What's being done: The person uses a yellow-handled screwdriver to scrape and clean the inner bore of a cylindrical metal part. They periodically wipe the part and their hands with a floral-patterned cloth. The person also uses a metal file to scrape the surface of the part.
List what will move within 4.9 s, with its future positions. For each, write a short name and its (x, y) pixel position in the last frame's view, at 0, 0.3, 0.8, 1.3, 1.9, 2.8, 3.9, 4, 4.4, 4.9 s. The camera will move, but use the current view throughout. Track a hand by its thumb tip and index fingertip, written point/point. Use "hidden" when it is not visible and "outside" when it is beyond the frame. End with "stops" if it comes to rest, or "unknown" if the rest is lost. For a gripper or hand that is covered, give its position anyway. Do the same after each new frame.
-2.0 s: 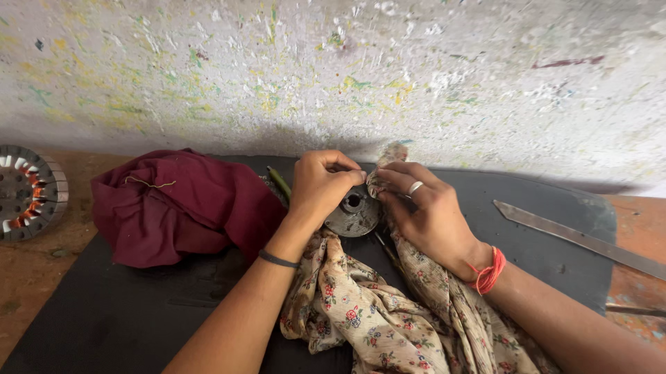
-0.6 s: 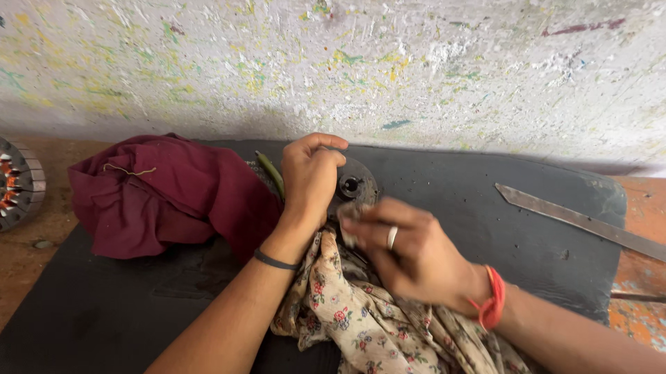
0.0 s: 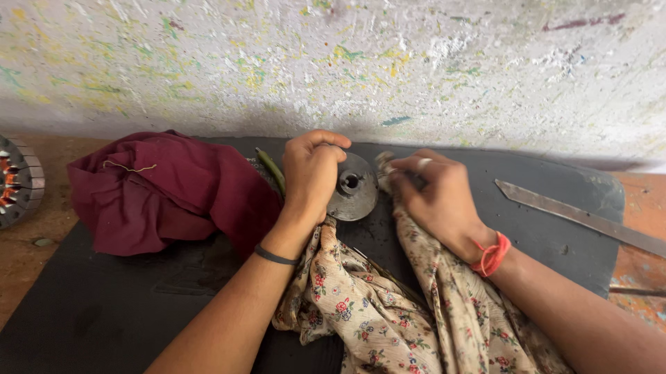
floral-patterned cloth: (406, 301) (406, 306) (398, 306) (363, 329) (456, 306) (563, 262) (549, 308) (563, 321) (620, 280) (492, 311)
left hand: (337, 155)/(347, 146) (342, 156)/(352, 147) (343, 156)/(350, 148) (318, 118)/(351, 103) (414, 143)/(456, 167) (552, 273)/(528, 188) (426, 169)/(477, 160) (461, 196)/(500, 169) (608, 308)/(548, 209) (456, 202)/(456, 194)
right hand: (391, 184)/(386, 174) (396, 181)/(389, 171) (386, 200)/(372, 176) (372, 323)/(333, 289) (428, 177)/(433, 164) (478, 125)/(451, 132) (442, 196)/(452, 165) (458, 179)/(455, 158) (533, 112)/(488, 125) (411, 249)/(394, 248)

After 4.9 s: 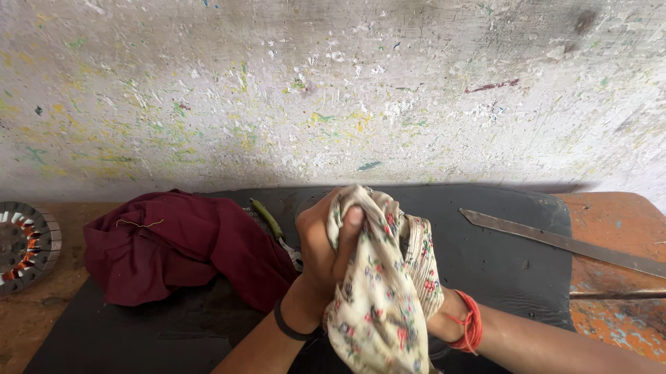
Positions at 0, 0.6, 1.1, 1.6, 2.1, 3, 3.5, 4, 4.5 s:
floral-patterned cloth: (383, 280) (355, 289) (412, 264) (235, 187) (214, 203) stops
yellow-handled screwdriver: (413, 346) (413, 346) (413, 346) (413, 346) (332, 252) (363, 184) (355, 199) (367, 219) (380, 184)
left hand: (353, 213)/(368, 211) (371, 227)/(383, 195) (399, 260)/(419, 217) (218, 162)/(231, 171) (297, 165)/(283, 145) (308, 184)/(324, 184) (308, 190)/(325, 186) (316, 195)/(323, 183) (354, 204)/(352, 199)
right hand: (357, 261)/(349, 264) (326, 242)/(322, 204) (363, 208)/(367, 173) (376, 290)/(397, 272) (351, 271)/(339, 271) (375, 196)/(383, 194) (363, 203)/(362, 184) (357, 216)/(366, 213) (375, 174)/(370, 191)

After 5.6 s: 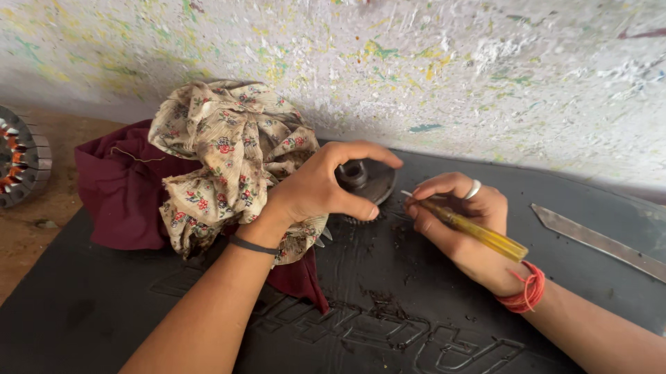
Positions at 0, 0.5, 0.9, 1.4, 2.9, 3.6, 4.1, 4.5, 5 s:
round metal gear part with bore: (362, 184) (372, 188) (391, 214) (373, 193) (381, 187) stops
yellow-handled screwdriver: (466, 225) (472, 224) (482, 210) (460, 208) (450, 212) (445, 206) (452, 210) (451, 206) (461, 205)
left hand: (371, 216)/(395, 173) (375, 185)/(400, 161) (407, 246)/(411, 194) (390, 233)/(381, 155) (400, 205)/(380, 162) (401, 208)/(379, 165) (401, 208)/(382, 169) (402, 212)/(384, 170) (396, 216)/(390, 174)
right hand: (415, 212)/(418, 200) (414, 201)/(423, 195) (431, 186)/(439, 177) (408, 203)/(414, 193) (404, 195)/(406, 195) (405, 194)/(407, 194) (405, 197)/(407, 198) (406, 194)/(407, 195) (413, 193)/(415, 196)

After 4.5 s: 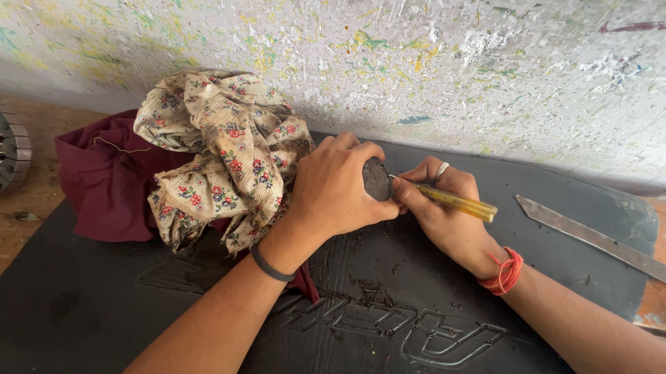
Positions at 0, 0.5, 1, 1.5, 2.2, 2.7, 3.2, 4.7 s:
round metal gear part with bore: (375, 180) (373, 182) (366, 185) (365, 187) (364, 186) (360, 184) (362, 188) (364, 188)
yellow-handled screwdriver: (443, 197) (453, 197) (450, 207) (445, 226) (459, 216) (457, 218) (434, 253) (436, 242)
left hand: (395, 203)/(377, 161) (388, 207)/(383, 164) (372, 215)/(386, 174) (371, 215)/(385, 179) (368, 217)/(387, 180) (373, 225)/(388, 148) (365, 225)/(384, 167) (370, 221)/(382, 165)
right hand: (398, 186)/(399, 186) (406, 184)/(407, 188) (397, 197)/(401, 199) (397, 204)/(404, 204) (404, 200)/(410, 201) (408, 201)/(410, 188) (382, 229)/(399, 226) (388, 211)/(403, 212)

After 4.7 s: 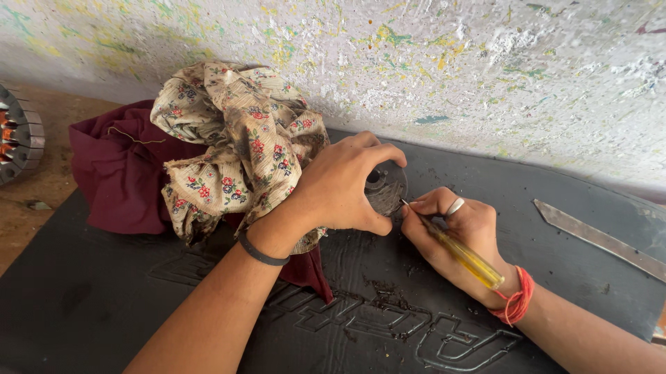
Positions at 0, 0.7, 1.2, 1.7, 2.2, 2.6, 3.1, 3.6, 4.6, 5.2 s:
round metal gear part with bore: (381, 187) (380, 187) (380, 188) (389, 190) (367, 200) stops
yellow-handled screwdriver: (454, 244) (470, 224) (474, 227) (475, 202) (464, 197) (444, 211) (436, 208) (434, 210) (429, 208) (440, 211)
left hand: (386, 221)/(400, 164) (383, 220)/(399, 165) (383, 221)/(400, 165) (405, 216)/(397, 161) (397, 166)/(379, 154) (378, 154)/(372, 160) (381, 153)/(390, 165) (373, 157)/(389, 168) stops
right hand: (404, 211)/(420, 213) (421, 192)/(417, 185) (421, 195)/(422, 189) (435, 193)/(432, 177) (422, 193)/(429, 190) (410, 194)/(418, 189) (403, 189)/(414, 185) (401, 192)/(412, 185) (397, 188)/(408, 183) (406, 190)/(419, 189)

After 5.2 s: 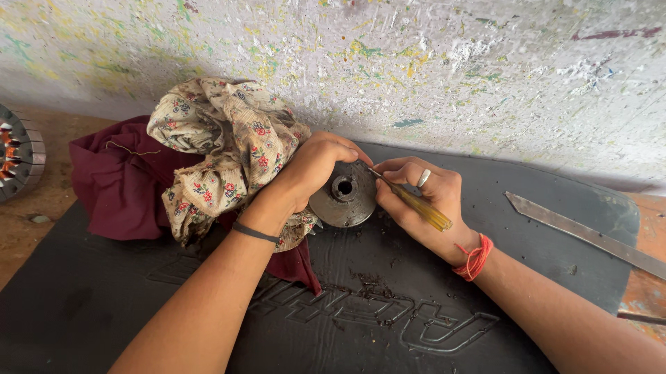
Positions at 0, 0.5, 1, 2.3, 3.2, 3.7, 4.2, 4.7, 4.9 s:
yellow-handled screwdriver: (410, 199) (402, 194) (409, 200) (446, 200) (412, 204) (406, 201) (405, 217) (405, 215) (405, 204)
left hand: (350, 155)/(366, 165) (354, 157)/(367, 166) (355, 158)/(368, 169) (374, 165)/(378, 176) (370, 159)/(373, 166) (368, 158)/(371, 171) (365, 158)/(370, 171) (364, 155)/(369, 168) (363, 157)/(371, 165)
right hand: (379, 183)/(390, 180) (374, 182)/(383, 176) (380, 183)/(392, 182) (399, 194)/(402, 185) (366, 197)/(369, 187) (367, 193)/(371, 186) (364, 201)/(372, 194) (366, 202)/(373, 195) (363, 191)/(367, 182)

